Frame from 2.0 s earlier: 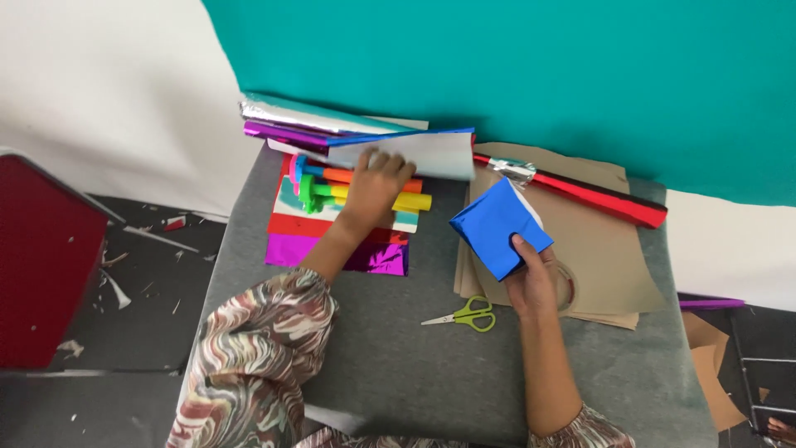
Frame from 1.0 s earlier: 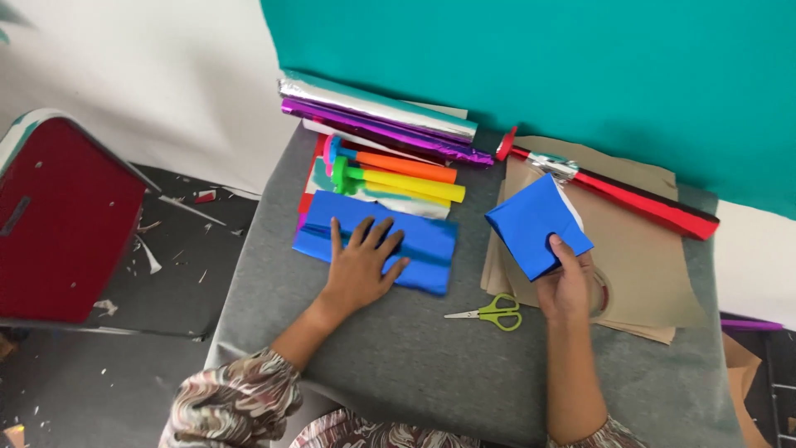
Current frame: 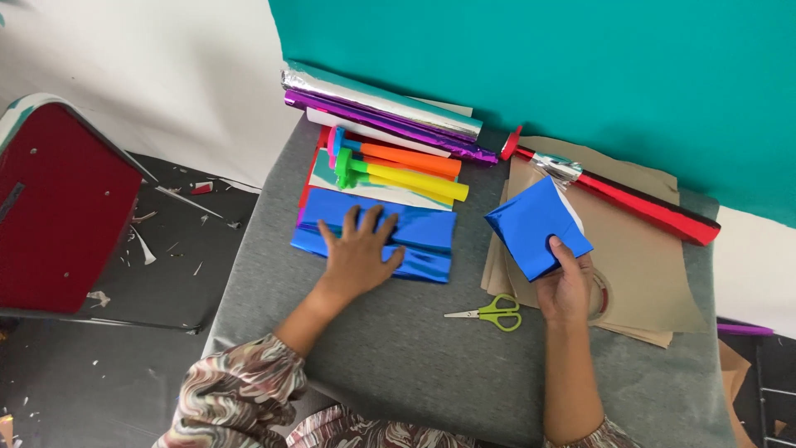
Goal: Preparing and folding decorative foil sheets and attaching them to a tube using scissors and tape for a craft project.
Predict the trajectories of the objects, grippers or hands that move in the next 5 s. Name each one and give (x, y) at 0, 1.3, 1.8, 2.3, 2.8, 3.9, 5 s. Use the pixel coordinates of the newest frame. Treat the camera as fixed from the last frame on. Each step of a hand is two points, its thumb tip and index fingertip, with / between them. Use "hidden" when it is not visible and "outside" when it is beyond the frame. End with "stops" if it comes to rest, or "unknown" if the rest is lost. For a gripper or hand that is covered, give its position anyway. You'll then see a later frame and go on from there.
large blue foil sheet: (376, 235) (374, 231) (382, 232) (384, 223) (380, 222) (371, 209) (374, 209)
small folded blue foil piece: (536, 228) (462, 183) (448, 173) (442, 175) (436, 169) (421, 167) (536, 223)
left hand: (401, 251)/(397, 219) (419, 242)/(412, 208) (427, 246)/(405, 211) (408, 221)/(392, 197) (400, 220)/(380, 182) (395, 208)/(370, 182) (388, 215)/(380, 187)
right hand: (556, 243)/(566, 227) (480, 195)/(475, 188) (467, 184)/(471, 173) (458, 183)/(465, 175) (449, 178)/(446, 173) (440, 180)/(440, 177) (551, 237)/(551, 232)

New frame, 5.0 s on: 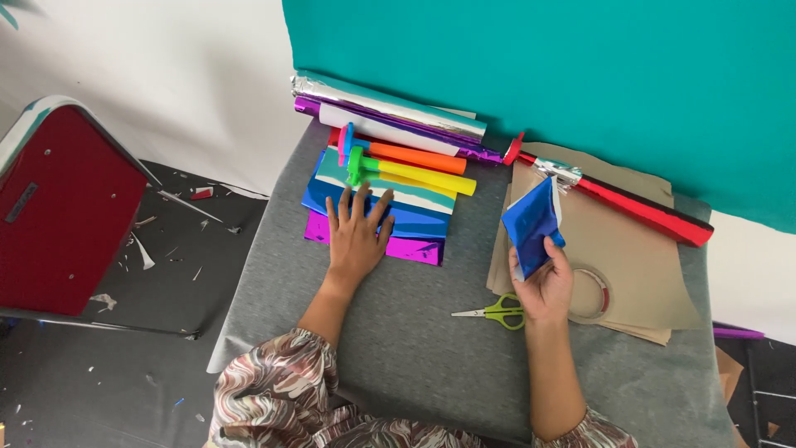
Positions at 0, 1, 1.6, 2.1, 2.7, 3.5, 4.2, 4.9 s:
small folded blue foil piece: (534, 224) (523, 226) (513, 225) (508, 225) (493, 232) (481, 238) (485, 239) (489, 238)
left hand: (392, 216)/(384, 188) (352, 203)/(343, 192) (307, 186)/(299, 185) (355, 230)/(364, 210) (422, 220)/(436, 211) (463, 222)/(459, 232) (457, 222)/(454, 226) (453, 222)/(454, 223)
right hand: (548, 238)/(547, 232) (539, 236)/(538, 232) (530, 236)/(527, 230) (527, 238)/(521, 229) (513, 243)/(511, 231) (523, 234)/(513, 235) (521, 233)/(519, 232) (530, 235)/(525, 235)

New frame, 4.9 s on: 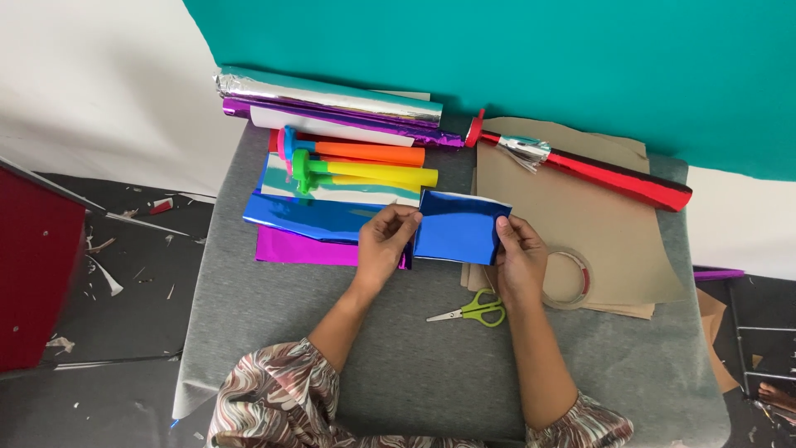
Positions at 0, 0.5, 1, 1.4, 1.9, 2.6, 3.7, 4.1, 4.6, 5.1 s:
small folded blue foil piece: (460, 228) (459, 229) (452, 222) (445, 223) (464, 235) (467, 237) (468, 246) (469, 246) (473, 244) (472, 237)
left hand: (418, 217)/(419, 217) (418, 216)/(417, 215) (396, 210)/(402, 195) (417, 217)/(425, 214) (432, 229)/(439, 230) (422, 226)/(434, 224) (424, 231)/(434, 234) (426, 230)/(434, 229) (426, 234)/(436, 234) (427, 228)/(435, 228)
right hand: (504, 219)/(499, 218) (506, 219)/(497, 220) (482, 237)/(479, 235) (507, 228)/(497, 213) (504, 225)/(499, 229) (509, 225)/(513, 230) (534, 223)/(510, 235) (532, 220)/(515, 234) stops

